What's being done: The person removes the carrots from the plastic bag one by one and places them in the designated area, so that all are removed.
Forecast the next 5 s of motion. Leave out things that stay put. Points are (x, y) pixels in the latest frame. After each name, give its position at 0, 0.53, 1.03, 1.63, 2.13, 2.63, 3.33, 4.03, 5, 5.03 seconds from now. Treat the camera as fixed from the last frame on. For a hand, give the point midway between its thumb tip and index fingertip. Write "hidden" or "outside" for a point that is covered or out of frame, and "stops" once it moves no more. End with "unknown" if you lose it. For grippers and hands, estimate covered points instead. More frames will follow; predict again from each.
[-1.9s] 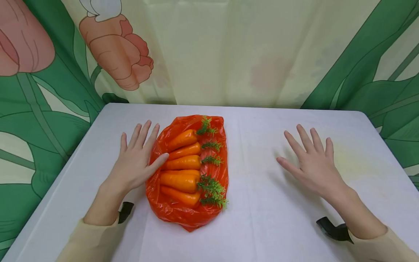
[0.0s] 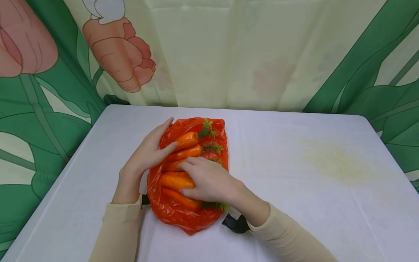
orange carrot with green top: (181, 181) (178, 183) (179, 182) (187, 175) (194, 170) (203, 160) (227, 142) (242, 134) (251, 134) (251, 134)
right hand: (180, 181) (180, 186) (182, 184) (195, 179) (201, 172) (211, 162) (234, 144) (249, 137) (258, 135) (258, 135)

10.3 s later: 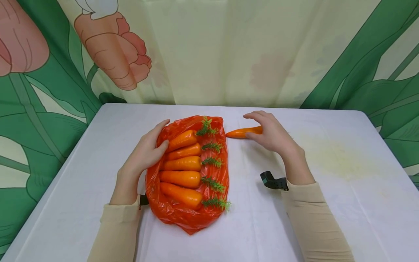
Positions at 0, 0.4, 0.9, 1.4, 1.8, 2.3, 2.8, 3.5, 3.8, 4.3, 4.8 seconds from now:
right hand: (247, 126) (236, 128) (216, 130) (198, 133) (189, 136) (185, 139) (184, 141) (185, 142) (186, 141) (191, 141) (195, 139)

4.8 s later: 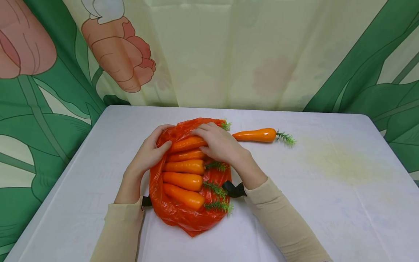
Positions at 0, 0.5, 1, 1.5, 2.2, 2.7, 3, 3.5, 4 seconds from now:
orange carrot with green top: (192, 143) (199, 141) (211, 140) (225, 140) (243, 139) (252, 142) (255, 145) (256, 146) (257, 148)
right hand: (197, 141) (208, 140) (219, 140) (232, 140) (251, 140) (261, 142) (264, 144) (265, 147) (265, 150)

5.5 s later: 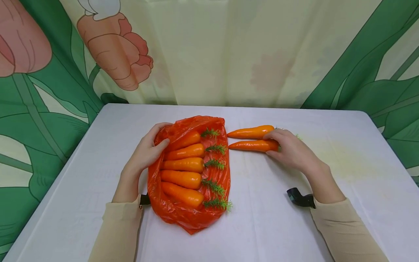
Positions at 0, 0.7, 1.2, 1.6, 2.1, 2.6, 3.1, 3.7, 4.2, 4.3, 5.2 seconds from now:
right hand: (269, 147) (267, 145) (252, 143) (238, 144) (221, 148) (208, 156) (197, 170) (190, 181) (183, 193) (183, 193) (184, 200)

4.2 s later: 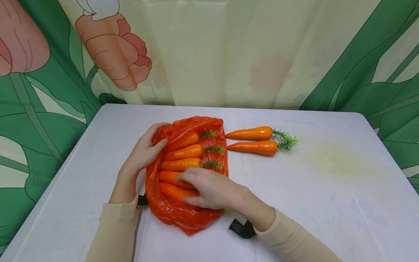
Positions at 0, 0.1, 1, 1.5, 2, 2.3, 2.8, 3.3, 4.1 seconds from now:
orange carrot with green top: (181, 194) (181, 194) (181, 195) (181, 195) (184, 190) (190, 184) (204, 171) (219, 162) (247, 160)
right hand: (181, 193) (181, 194) (182, 200) (184, 203) (190, 196) (196, 187) (211, 172) (226, 164) (254, 162)

